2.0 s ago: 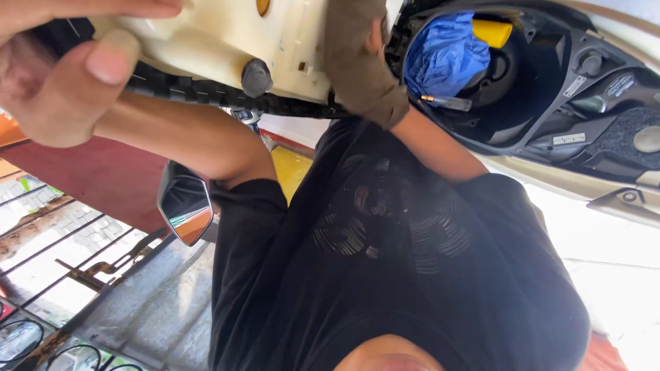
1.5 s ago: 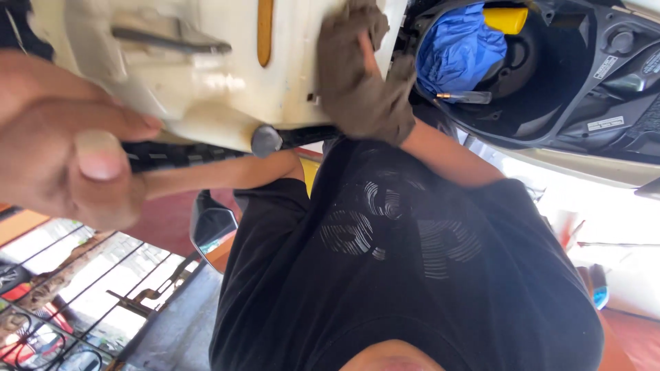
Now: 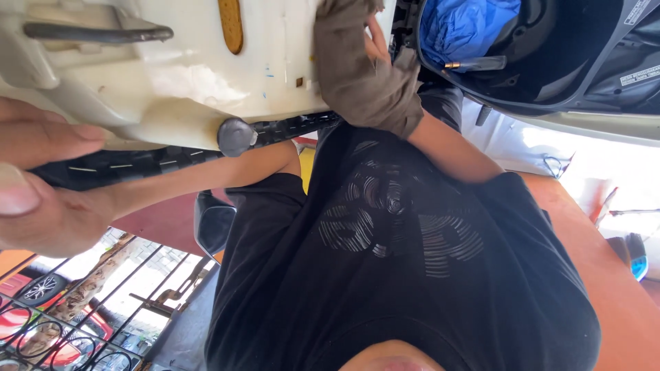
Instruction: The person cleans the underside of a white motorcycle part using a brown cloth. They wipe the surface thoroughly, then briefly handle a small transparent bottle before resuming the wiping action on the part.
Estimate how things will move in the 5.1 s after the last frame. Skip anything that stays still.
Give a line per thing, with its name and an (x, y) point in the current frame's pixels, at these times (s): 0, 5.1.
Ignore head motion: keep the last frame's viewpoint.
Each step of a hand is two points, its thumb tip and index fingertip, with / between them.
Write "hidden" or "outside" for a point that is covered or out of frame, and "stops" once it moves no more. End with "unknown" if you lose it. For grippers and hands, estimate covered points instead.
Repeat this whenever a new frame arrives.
right hand: (338, 71)/(340, 32) (333, 57)/(330, 31)

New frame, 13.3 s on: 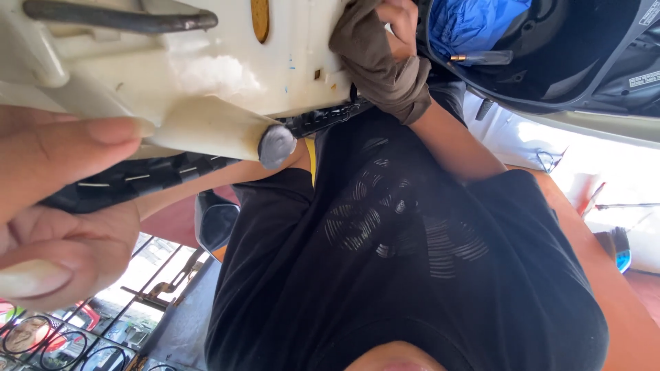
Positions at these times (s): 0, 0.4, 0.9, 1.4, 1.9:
motorcycle seat with white underside: (196, 74) (203, 77) (202, 83) (203, 67) (205, 88)
left hand: (154, 277)/(129, 359) (123, 149)/(60, 249) (139, 148)/(175, 218) (146, 131)/(217, 188) (147, 153)/(188, 193)
right hand: (347, 44)/(356, 23) (347, 53)/(348, 42) (348, 53)/(351, 41) (355, 43)/(369, 14) (350, 56)/(353, 35)

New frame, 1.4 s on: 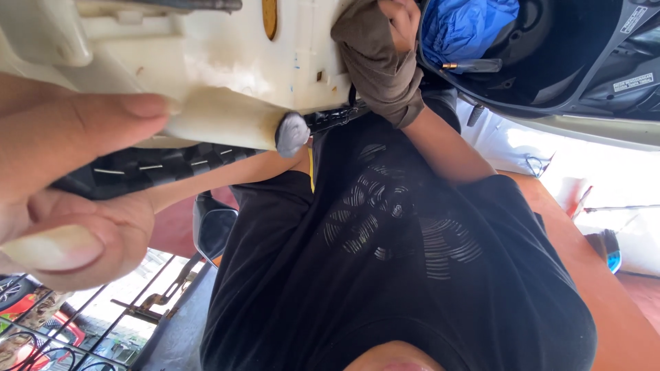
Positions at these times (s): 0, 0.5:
brown cloth: (375, 64) (373, 78)
motorcycle seat with white underside: (206, 64) (206, 86)
left hand: (150, 126)/(219, 183) (149, 150)/(188, 191)
right hand: (350, 47)/(363, 18) (344, 59)/(347, 39)

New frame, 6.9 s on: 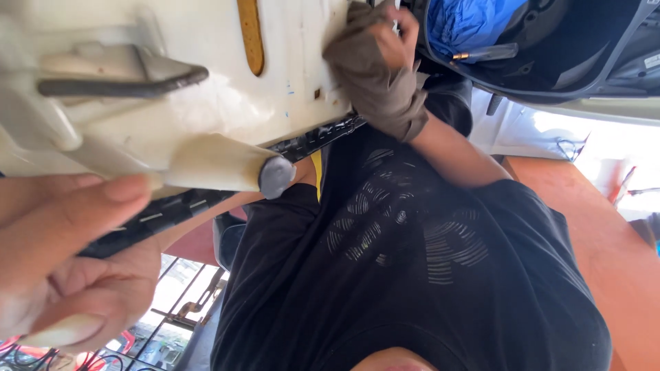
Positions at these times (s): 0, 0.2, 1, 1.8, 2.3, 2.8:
brown cloth: (375, 78) (377, 78) (380, 96) (381, 91) (376, 69) (377, 95)
motorcycle seat with white underside: hidden (201, 105) (209, 104) (198, 95) (148, 72) (209, 90)
right hand: (338, 55)/(345, 40) (344, 60)/(373, 27) (341, 71)/(362, 41) (346, 59)/(350, 42) (340, 61)/(342, 38) (339, 70)/(351, 46)

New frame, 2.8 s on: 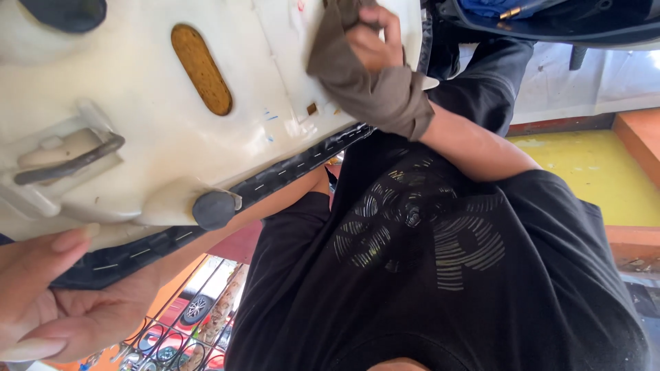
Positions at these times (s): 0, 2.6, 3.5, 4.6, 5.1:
brown cloth: (367, 82) (376, 83) (375, 62) (382, 48) (444, 62)
motorcycle seat with white underside: (173, 122) hidden (179, 108) (186, 118) (210, 115)
right hand: (323, 66)/(326, 40) (341, 73)/(371, 17) (337, 59)/(360, 3) (369, 45)/(354, 30) (405, 71)/(394, 62)

